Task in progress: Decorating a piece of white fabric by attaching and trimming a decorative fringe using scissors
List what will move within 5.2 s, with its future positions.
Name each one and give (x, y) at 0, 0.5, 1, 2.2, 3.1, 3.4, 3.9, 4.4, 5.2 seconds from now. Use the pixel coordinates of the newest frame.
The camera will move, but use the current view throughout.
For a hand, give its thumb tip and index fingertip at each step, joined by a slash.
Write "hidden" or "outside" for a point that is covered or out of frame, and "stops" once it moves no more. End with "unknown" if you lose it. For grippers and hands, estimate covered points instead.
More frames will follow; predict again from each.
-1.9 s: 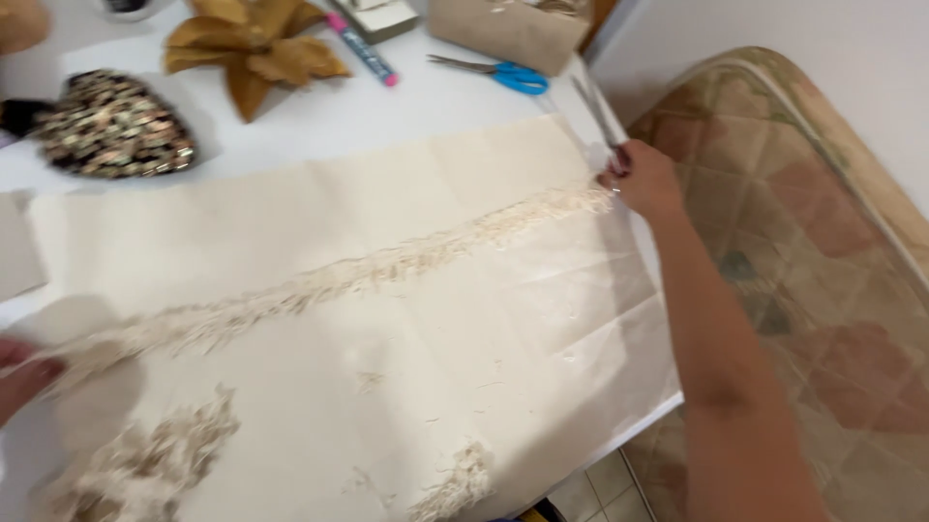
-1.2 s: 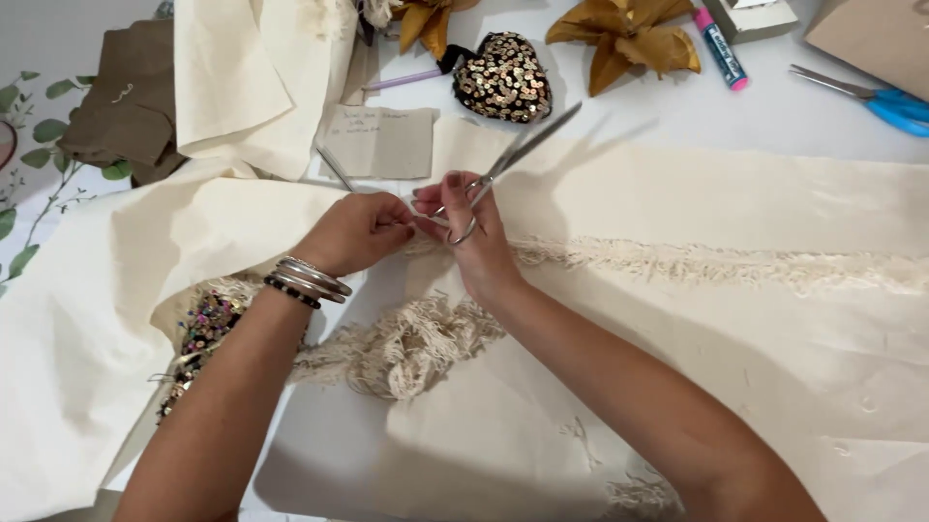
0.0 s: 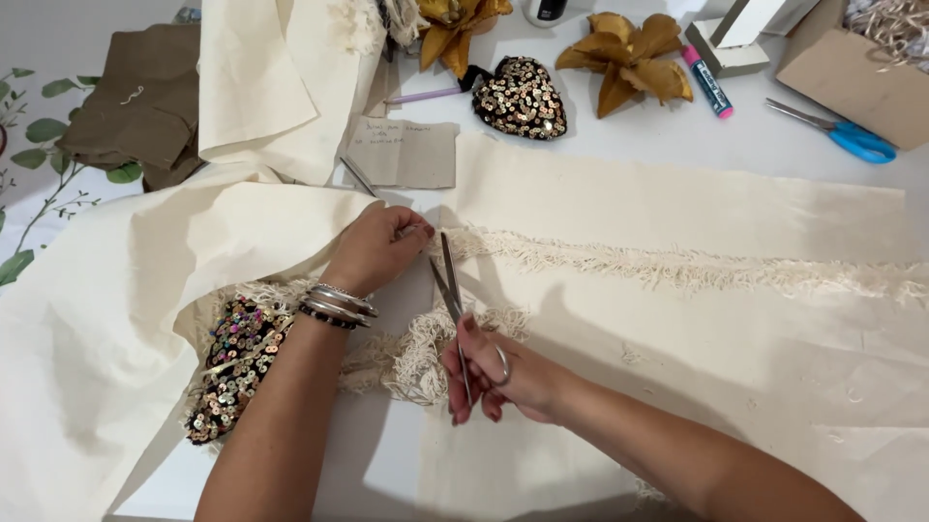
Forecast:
silver metal scissors: (459, 319) (447, 295) (450, 294) (451, 278) (586, 380) stops
long cream fringe strip: (682, 270) (676, 266) (676, 268) (684, 266) (699, 267) (705, 273) (662, 264) stops
left hand: (429, 227)/(423, 249) (429, 232)/(431, 233) (425, 235)/(430, 235) (427, 241)/(433, 248) (386, 252)/(378, 262) (469, 288)/(463, 261) (444, 306)/(426, 310) (479, 294)/(464, 253) (442, 261)/(436, 260)
right hand: (464, 318)/(458, 378) (444, 281)/(435, 342) (441, 288)/(441, 343) (445, 272)/(444, 332) (645, 402)/(608, 361) (513, 256)/(520, 260) (448, 234)/(448, 230) stops

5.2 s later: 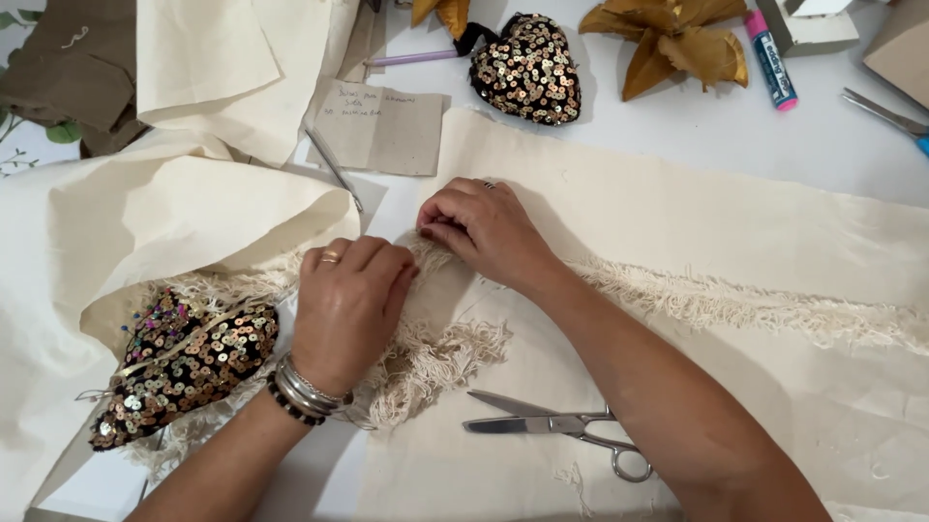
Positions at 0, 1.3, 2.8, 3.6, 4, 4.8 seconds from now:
left hand: (412, 268)/(406, 266) (413, 266)/(419, 263) (403, 259)/(418, 243) (417, 255)/(439, 246) (408, 249)/(442, 246) (412, 252)/(434, 256)
right hand: (424, 228)/(423, 224) (430, 227)/(434, 219) (488, 293)/(481, 295) (476, 285)/(459, 284) (434, 297)/(428, 271) (434, 273)/(438, 263)

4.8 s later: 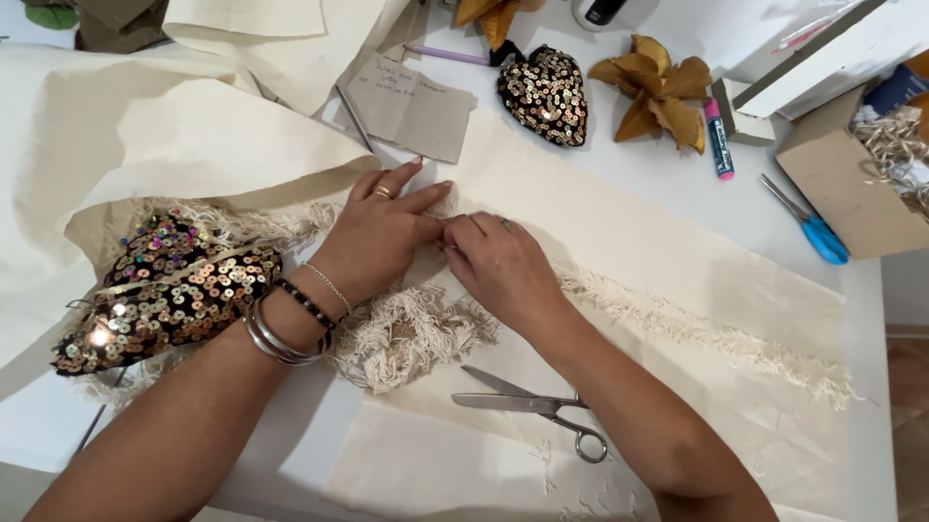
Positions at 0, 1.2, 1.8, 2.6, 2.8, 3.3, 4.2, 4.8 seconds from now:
long cream fringe strip: (631, 310) (651, 316) (669, 319) (663, 316) (659, 311) (658, 307) (667, 307) (668, 306)
left hand: (427, 229)/(444, 238) (434, 243)/(460, 227) (434, 230)/(474, 223) (458, 266)/(483, 250) (463, 278)/(490, 259) (460, 257)/(483, 241) (464, 260)/(504, 244) (484, 265)/(511, 252)
right hand: (446, 252)/(453, 243) (481, 282)/(488, 270) (513, 296)/(514, 290) (511, 250)/(499, 238) (504, 254)/(484, 239) (525, 241)/(520, 249) (541, 252)/(534, 257) (532, 259)/(519, 258)

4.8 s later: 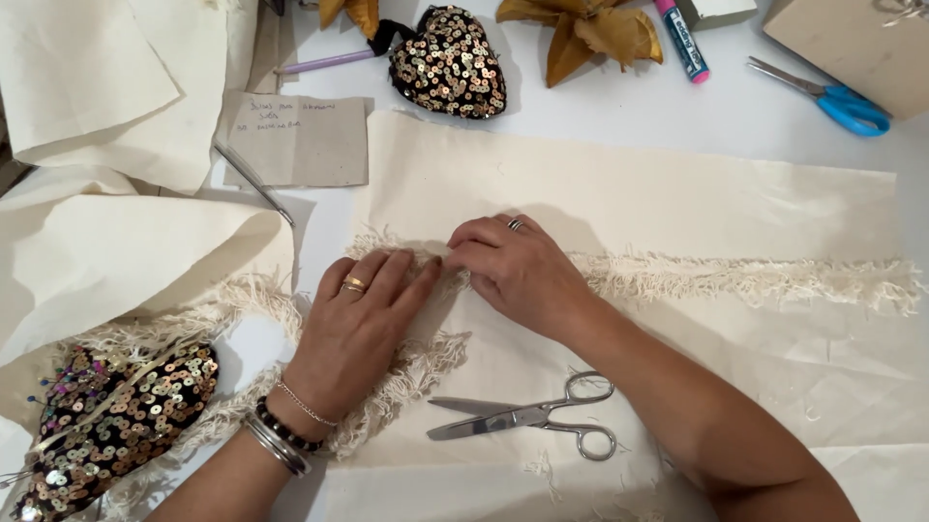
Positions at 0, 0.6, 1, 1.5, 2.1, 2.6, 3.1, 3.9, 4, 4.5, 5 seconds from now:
long cream fringe strip: (631, 274) (628, 274) (629, 274) (623, 275) (604, 279) (602, 278) (603, 283) (611, 281) (615, 279) stops
left hand: (407, 293)/(434, 268) (427, 298)/(442, 278) (421, 292)/(423, 280) (419, 289)/(402, 257) (421, 299)/(399, 255) (422, 303)/(396, 252) (422, 300)/(392, 252) (430, 311)/(425, 279) (430, 315)/(420, 283) (423, 311)/(412, 294) (411, 306)/(390, 277)
right hand: (470, 262)/(454, 266) (466, 254)/(445, 257) (454, 253)/(445, 259) (452, 273)/(439, 273) (437, 299)/(436, 283) (439, 299)/(445, 293) (431, 285)/(438, 280) (445, 262)/(433, 257) (435, 271)/(425, 269) (453, 260)/(415, 240) (433, 263)/(406, 253)

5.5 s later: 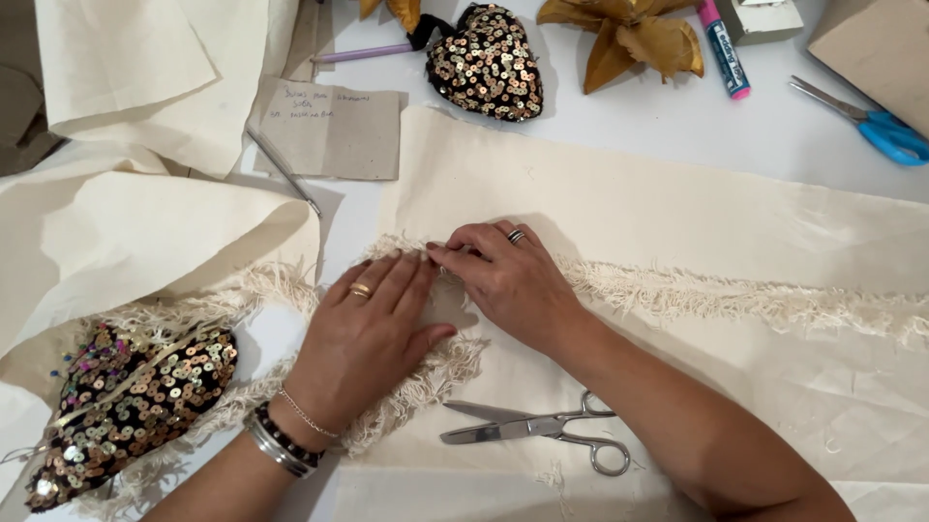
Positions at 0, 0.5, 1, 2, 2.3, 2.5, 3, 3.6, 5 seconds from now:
long cream fringe strip: (649, 291) (658, 291) (654, 300) (629, 293) (628, 290) (631, 295) (630, 294) (636, 290) (660, 291)
left hand: (456, 322)/(430, 262) (421, 283)/(373, 277) (452, 251)/(458, 244) (467, 252)/(448, 240) (465, 246)/(447, 240) (480, 253)/(454, 241) (496, 254)/(469, 244) (493, 261)/(474, 246) (500, 257)/(483, 248)
right hand: (458, 263)/(432, 249) (470, 263)/(438, 240) (485, 287)/(462, 276) (480, 294)/(458, 279) (508, 323)/(501, 324) (498, 301)/(478, 293) (517, 321)/(497, 312) (527, 296)/(515, 292) (560, 277)/(540, 271)

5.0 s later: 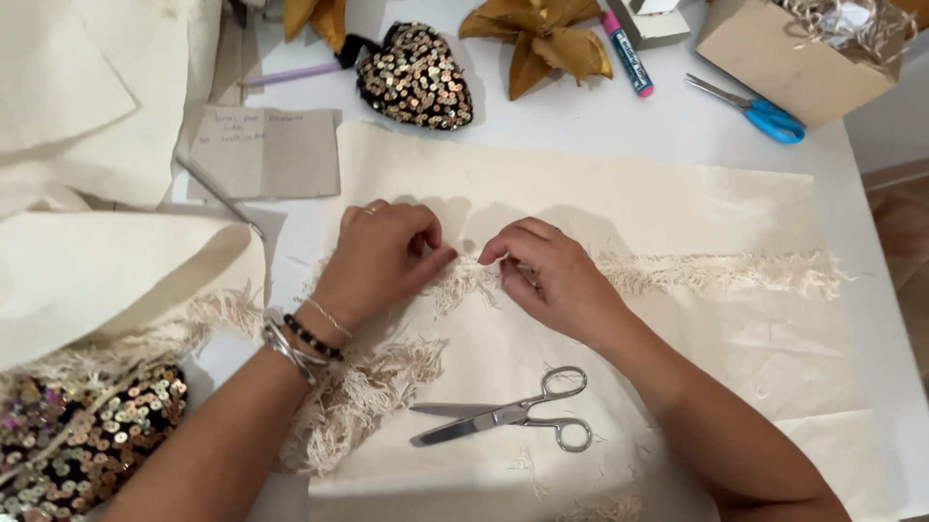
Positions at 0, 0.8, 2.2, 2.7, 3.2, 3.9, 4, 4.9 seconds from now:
long cream fringe strip: (598, 271) (630, 275) (567, 277) (606, 277) (598, 277) (584, 277) (584, 279) (616, 271)
left hand: (450, 258)/(433, 251) (479, 268)/(467, 280) (476, 261)/(463, 269) (485, 280)/(467, 283) (472, 260)/(453, 284) (468, 259)/(453, 277) (466, 261)/(458, 280) (476, 266)/(467, 270)
right hand: (508, 269)/(489, 266) (496, 260)/(497, 251) (481, 374)/(487, 361) (494, 273)/(494, 272) (467, 277)/(475, 275) (472, 280)/(467, 264) (466, 279)/(467, 273) (526, 273)/(523, 259)

